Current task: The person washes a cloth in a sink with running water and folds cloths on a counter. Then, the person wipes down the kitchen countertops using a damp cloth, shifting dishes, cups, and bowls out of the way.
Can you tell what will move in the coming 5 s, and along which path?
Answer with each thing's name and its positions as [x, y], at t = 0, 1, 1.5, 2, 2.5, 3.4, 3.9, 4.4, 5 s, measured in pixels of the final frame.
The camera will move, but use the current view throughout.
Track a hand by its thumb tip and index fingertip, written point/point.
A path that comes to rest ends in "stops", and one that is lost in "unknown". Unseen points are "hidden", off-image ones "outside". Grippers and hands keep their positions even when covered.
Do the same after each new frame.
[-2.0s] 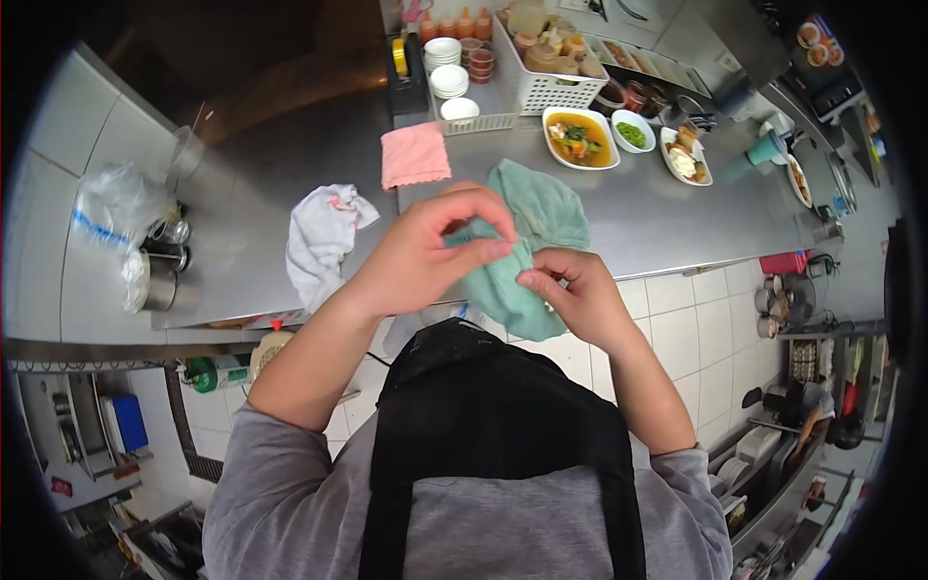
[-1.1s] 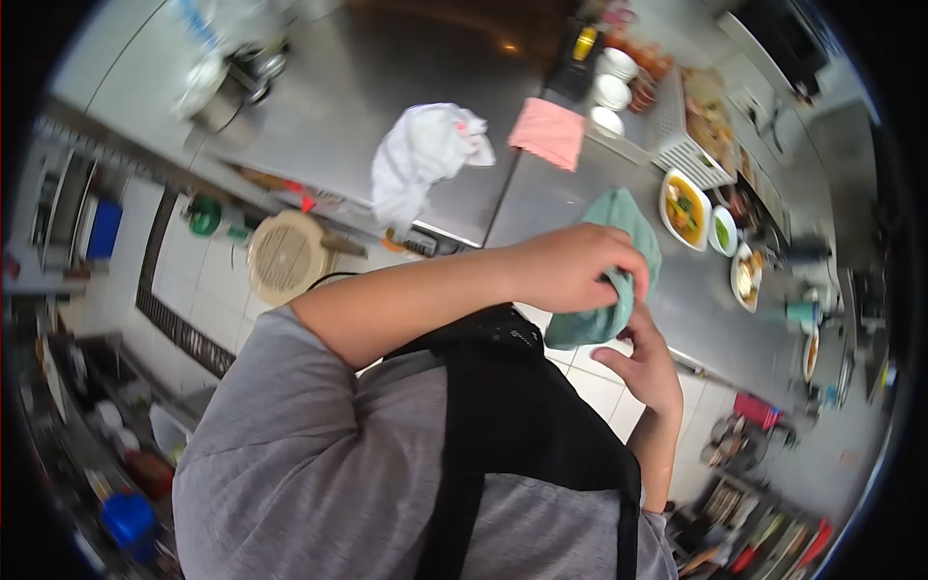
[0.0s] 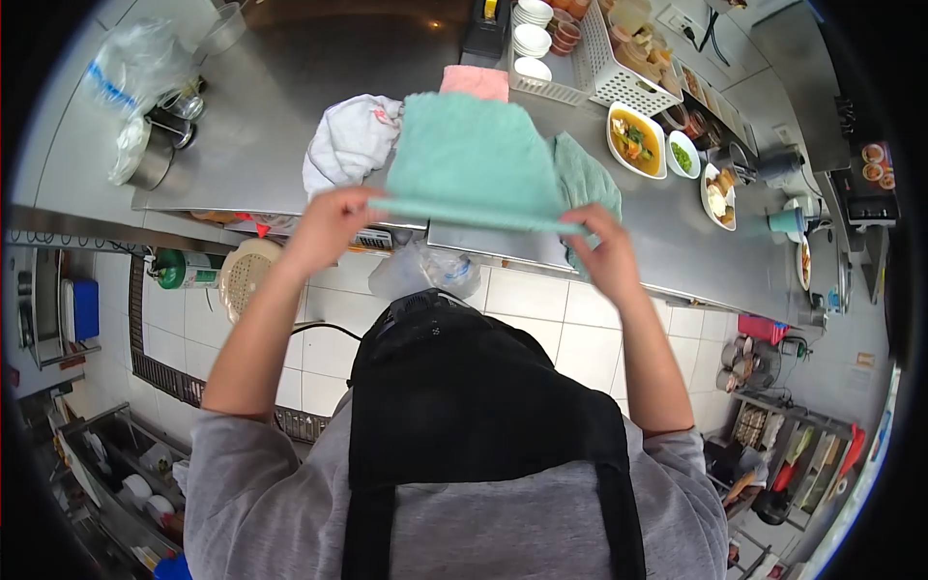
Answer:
small mint green cloth: [473, 167] [469, 187] [485, 171] [485, 96] stops
large sage green cloth: [587, 186] [587, 186] [587, 186] [587, 186] [588, 181] [523, 263] [597, 216] [610, 309] [641, 322]
left hand: [377, 213]/[385, 202] [380, 151]/[385, 157] [494, 119]/[494, 76] [440, 50]/[416, 36] [558, 166]/[571, 133] [374, 116]/[378, 100] [569, 182]/[589, 140] [544, 107]/[567, 76] [578, 288]/[576, 272]
right hand: [571, 237]/[567, 221] [567, 165]/[560, 164] [523, 146]/[504, 132] [588, 107]/[593, 106] [627, 182]/[627, 178] [506, 305]/[504, 278] [601, 233]/[610, 233] [603, 326]/[612, 290] [662, 370]/[672, 358]

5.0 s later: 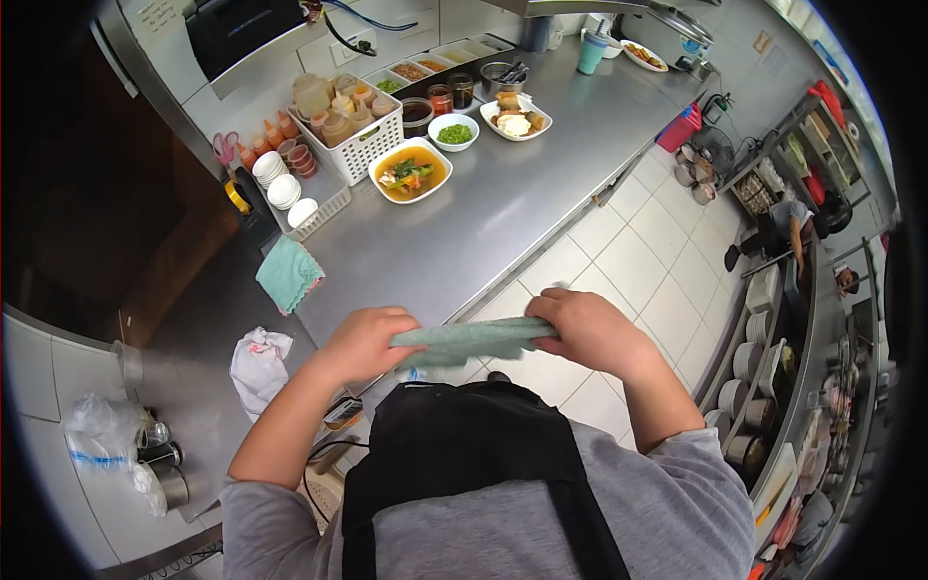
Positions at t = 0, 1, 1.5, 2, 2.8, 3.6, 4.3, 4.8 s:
large sage green cloth: [471, 339] [390, 303] [511, 219] [637, 130] [633, 57] [658, 50] [669, 55] [657, 78]
teal tumbler with straw: [592, 52] [592, 52] [592, 52] [592, 52] [592, 52] [678, 80] [718, 111] [633, 58]
left hand: [424, 356]/[417, 345] [400, 333]/[403, 319] [489, 287]/[490, 234] [601, 170]/[580, 143] [599, 88]/[579, 73] [633, 79]/[622, 67] [658, 80]/[647, 72] [659, 115]/[649, 102]
right hand: [540, 339]/[538, 322] [476, 267]/[479, 245] [619, 339]/[623, 325] [680, 275]/[682, 268] [623, 68]/[629, 52] [679, 83]/[675, 79] [713, 111]/[713, 111] [641, 68]/[631, 53]

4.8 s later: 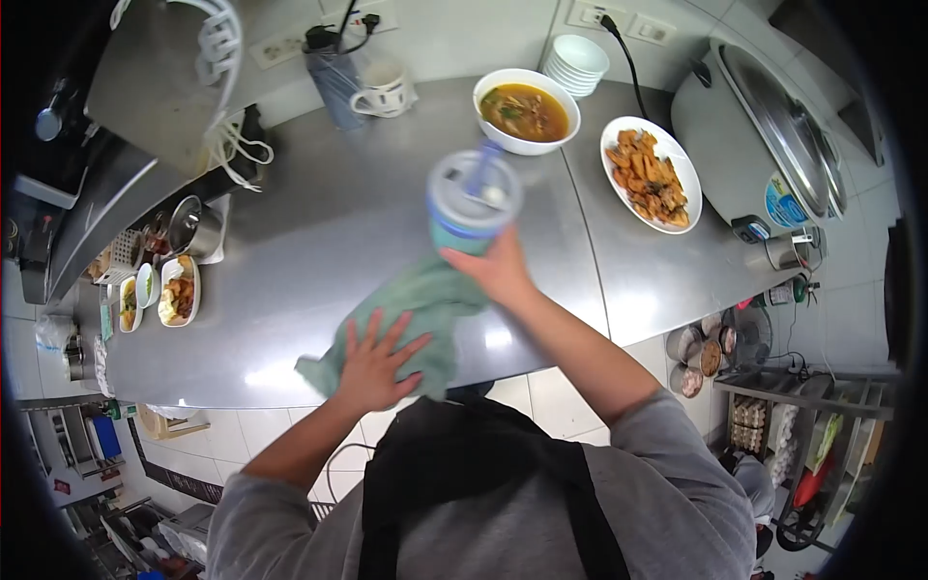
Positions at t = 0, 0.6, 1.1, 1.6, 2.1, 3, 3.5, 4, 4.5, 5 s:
large sage green cloth: [399, 331] [307, 328] [361, 313] [360, 305] [364, 317] [363, 324] [360, 314] [370, 298] [383, 200] [426, 135]
teal tumbler with straw: [471, 207] [270, 212] [292, 166] [274, 165] stops
plastic bag with mug and blue bottle: [360, 87] [360, 87] [360, 87] [350, 90] [384, 177] hidden hidden hidden hidden hidden
round white bowl of soup: [525, 112] [525, 112] [525, 112] [525, 112] [525, 112] [525, 112] [525, 112] [525, 112] [523, 111] [542, 94]
left hand: [418, 379]/[427, 338] [340, 368]/[326, 325] [400, 368]/[404, 323] [401, 352]/[402, 307] [403, 358]/[403, 317] [407, 358]/[404, 319] [409, 349]/[400, 309] [420, 284]/[369, 238] [417, 168]/[373, 139] [473, 103]/[457, 76]
right hand: [443, 255]/[483, 188] [269, 249]/[287, 180] [266, 192]/[287, 131] [349, 81]/[366, 70] [398, 152]/[400, 148] unknown

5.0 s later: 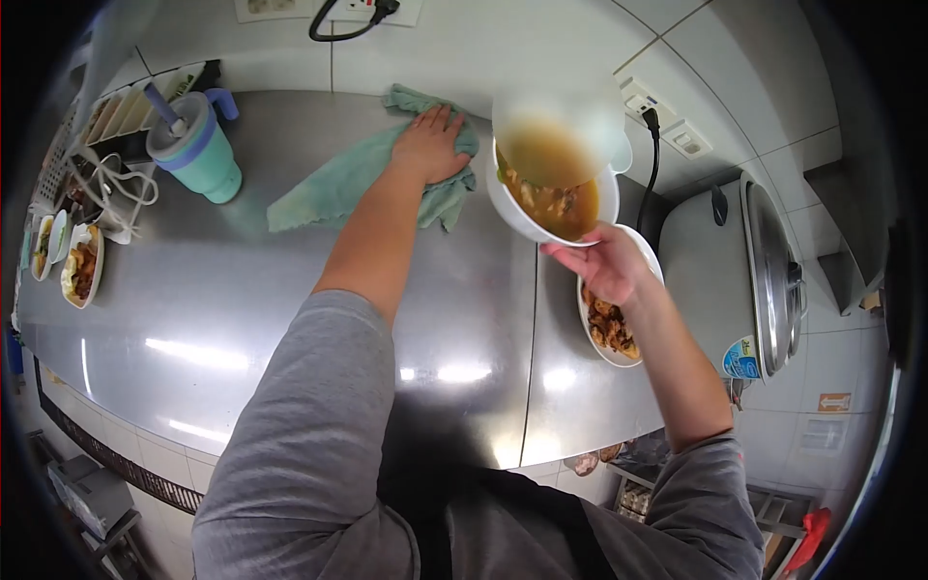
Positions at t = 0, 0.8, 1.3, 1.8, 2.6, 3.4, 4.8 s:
large sage green cloth: [392, 171] [405, 433] [233, 360] [500, 301] [635, 374] [603, 413] [391, 437]
round white bowl of soup: [551, 181] [432, 168] [422, 166] stops
white oval plate of fried food: [616, 307] [616, 307] [616, 307] [621, 300] [666, 467] [677, 463] [554, 270]
left hand: [462, 153]/[457, 111] [413, 484]/[450, 480] [273, 354]/[238, 307] [552, 283]/[558, 243] [658, 397]/[671, 362] [615, 457]/[630, 443] [454, 462]/[469, 429]
right hand: [585, 233]/[561, 227] [465, 220]/[445, 213] [524, 305]/[486, 310] [634, 360]/[632, 340] [664, 513]/[665, 496] [673, 511]/[674, 494] [568, 362]/[547, 346]

